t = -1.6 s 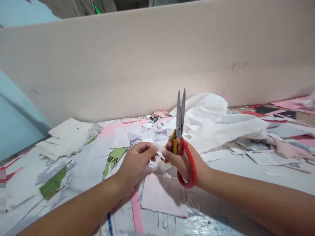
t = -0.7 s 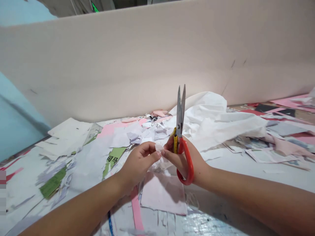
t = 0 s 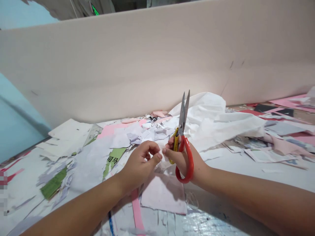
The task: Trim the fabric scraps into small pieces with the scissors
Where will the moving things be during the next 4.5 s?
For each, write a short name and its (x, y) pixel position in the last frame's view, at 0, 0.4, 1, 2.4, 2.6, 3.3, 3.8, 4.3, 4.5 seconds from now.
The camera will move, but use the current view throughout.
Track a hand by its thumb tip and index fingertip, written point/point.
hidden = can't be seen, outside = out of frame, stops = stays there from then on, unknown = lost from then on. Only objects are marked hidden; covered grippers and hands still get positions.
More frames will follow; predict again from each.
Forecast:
red and yellow handled scissors: (181, 136) (181, 136) (181, 134) (161, 154) (157, 157) (160, 158) stops
small white fabric scrap: (161, 153) (161, 151) (160, 147) (134, 119) stops
left hand: (160, 154)/(159, 154) (160, 153)/(158, 149) (159, 150)/(156, 141) (133, 124)/(128, 115) (133, 123)/(127, 114) (136, 125)/(129, 116) stops
right hand: (162, 149)/(169, 144) (162, 149)/(170, 144) (163, 145)/(169, 143) (157, 177)/(155, 168) (152, 171)/(156, 170) (152, 171)/(158, 174) (153, 168)/(159, 175) unknown

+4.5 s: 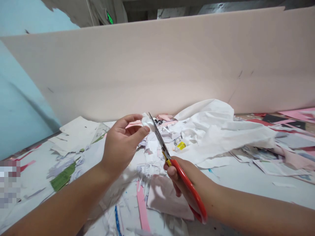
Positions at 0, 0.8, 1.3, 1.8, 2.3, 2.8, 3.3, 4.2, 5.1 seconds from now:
small white fabric scrap: (147, 121) (146, 121) (146, 122) (149, 124) (151, 126) stops
left hand: (149, 127)/(141, 118) (148, 127)/(141, 116) (148, 127)/(142, 116) (150, 129)/(145, 118) (153, 132)/(148, 122) (155, 132)/(148, 122) (156, 133)/(149, 123) (152, 131)/(146, 121) (152, 131)/(146, 121)
right hand: (165, 172)/(169, 178) (163, 167)/(174, 183) (165, 169)/(169, 184) (173, 172)/(166, 183) (173, 168)/(173, 183) (169, 167)/(175, 181) (168, 168)/(174, 184) (177, 171)/(170, 183) (170, 175)/(163, 179)

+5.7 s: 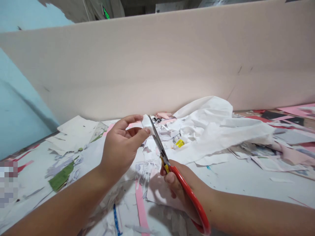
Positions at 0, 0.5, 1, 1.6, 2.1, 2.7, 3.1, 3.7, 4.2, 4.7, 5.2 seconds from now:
red and yellow handled scissors: (168, 165) (168, 165) (168, 165) (167, 164) (168, 163) (168, 163) (169, 162) (169, 161) (189, 139) (183, 142) (171, 157)
small white fabric scrap: (147, 123) (147, 123) (146, 122) (145, 122) (147, 124) (147, 125) (145, 126) (146, 126) (167, 151) (166, 156) (150, 136)
left hand: (149, 128)/(141, 118) (150, 130)/(143, 119) (150, 129)/(143, 118) (149, 129)/(142, 116) (151, 130)/(144, 118) (152, 131)/(144, 117) (152, 132)/(144, 116) (151, 133)/(143, 114) (170, 157)/(162, 137) (166, 148)/(163, 155) (148, 128)/(146, 135)
right hand: (163, 173)/(162, 181) (162, 171)/(171, 187) (161, 172)/(171, 187) (166, 171)/(166, 183) (168, 173)/(160, 178) (165, 167)/(167, 181) (165, 166)/(173, 183) (164, 165)/(173, 181) (168, 150)/(174, 148) (167, 152)/(172, 153) (170, 171)/(163, 172)

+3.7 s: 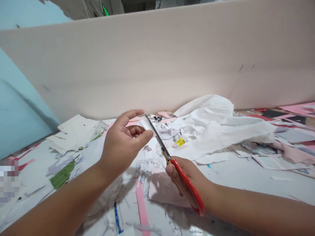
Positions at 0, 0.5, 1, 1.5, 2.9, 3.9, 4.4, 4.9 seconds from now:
red and yellow handled scissors: (170, 159) (190, 138) (184, 140) (172, 155) (168, 164) (178, 141) (172, 144) (165, 158)
small white fabric scrap: (146, 125) (167, 150) (166, 155) (151, 134) (152, 138) (165, 152) (165, 159) hidden
left hand: (151, 131)/(144, 113) (171, 155)/(162, 135) (167, 146)/(164, 154) (148, 127)/(146, 133) (151, 128)/(147, 138) (166, 149)/(165, 153) (166, 151)/(165, 151) (157, 182)/(156, 181)
right hand: (165, 163)/(174, 179) (169, 148)/(175, 147) (167, 151)/(173, 152) (171, 169)/(164, 170) (158, 176)/(172, 184) (166, 151)/(172, 154) (168, 159)/(171, 157) (177, 174)/(175, 171)

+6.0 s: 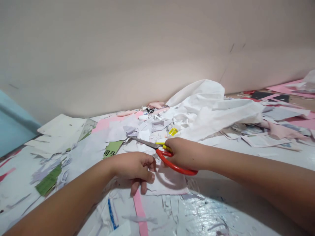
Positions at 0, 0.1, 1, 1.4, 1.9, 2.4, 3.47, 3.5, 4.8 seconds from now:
red and yellow handled scissors: (158, 148) (156, 156) (157, 156) (157, 157) (172, 114) (171, 125) (172, 123) (171, 124) (172, 121)
larger thin white fabric scrap: hidden hidden hidden hidden (168, 151) (157, 141) (156, 141) (156, 141) (148, 129)
left hand: (152, 180)/(153, 176) (151, 181)/(153, 179) (148, 191)/(147, 180) (117, 163)/(116, 161) (120, 154)/(112, 158) (142, 140)/(146, 134) (152, 137)/(151, 131) (153, 138)/(152, 132) (145, 125)/(142, 129)
right hand: (167, 162)/(171, 160) (166, 172)/(168, 166) (169, 177)/(169, 166) (168, 172)/(168, 166) (166, 131)/(167, 125) (162, 126)/(172, 134) (162, 140)/(170, 136) (161, 141)/(169, 137) (161, 135)/(165, 133)

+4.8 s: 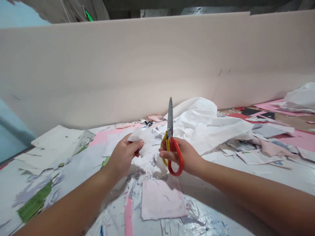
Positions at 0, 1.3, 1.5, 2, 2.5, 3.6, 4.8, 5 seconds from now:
red and yellow handled scissors: (170, 138) (164, 149) (162, 151) (162, 153) (162, 154) (160, 159) stops
larger thin white fabric scrap: (147, 146) (130, 128) (130, 130) (132, 133) (129, 131) (123, 130) (140, 147) (141, 147)
left hand: (144, 142)/(141, 146) (128, 130)/(125, 133) (133, 132)/(131, 133) (135, 134)/(132, 136) (131, 133)/(130, 138) (128, 130)/(127, 141) (144, 141)/(140, 156) (144, 141)/(140, 157)
right hand: (159, 152)/(163, 149) (157, 157)/(171, 162) (156, 163)/(170, 165) (154, 166)/(171, 166) (153, 165)/(170, 168) (153, 169)/(165, 176) (154, 167)/(163, 177) (154, 168)/(168, 178)

